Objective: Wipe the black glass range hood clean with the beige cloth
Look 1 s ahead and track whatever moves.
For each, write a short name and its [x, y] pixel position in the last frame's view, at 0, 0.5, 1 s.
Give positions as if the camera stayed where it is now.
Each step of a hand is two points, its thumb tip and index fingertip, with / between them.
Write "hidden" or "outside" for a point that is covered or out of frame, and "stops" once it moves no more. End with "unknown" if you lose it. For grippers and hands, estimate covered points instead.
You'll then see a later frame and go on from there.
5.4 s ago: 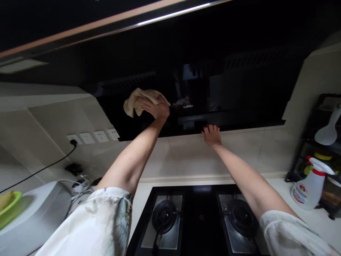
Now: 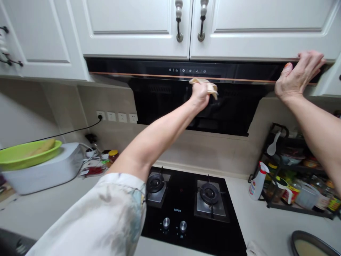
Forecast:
beige cloth: [205, 87] [176, 85] [148, 83]
right hand: [279, 74]/[292, 57] [266, 73]/[276, 50] [266, 72]/[278, 48]

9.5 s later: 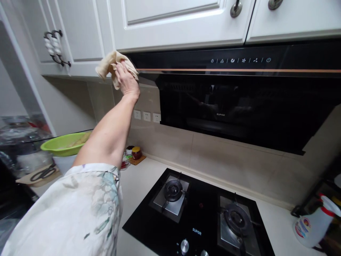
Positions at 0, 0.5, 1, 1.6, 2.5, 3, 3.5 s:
beige cloth: [116, 68] [156, 69] [215, 95] [319, 116] outside [324, 75] outside
left hand: [132, 63]/[122, 60] [175, 77]/[169, 66] [227, 103]/[225, 92] [236, 117]/[234, 107] [191, 92]/[182, 59] [202, 94]/[184, 58] [205, 90]/[186, 59]

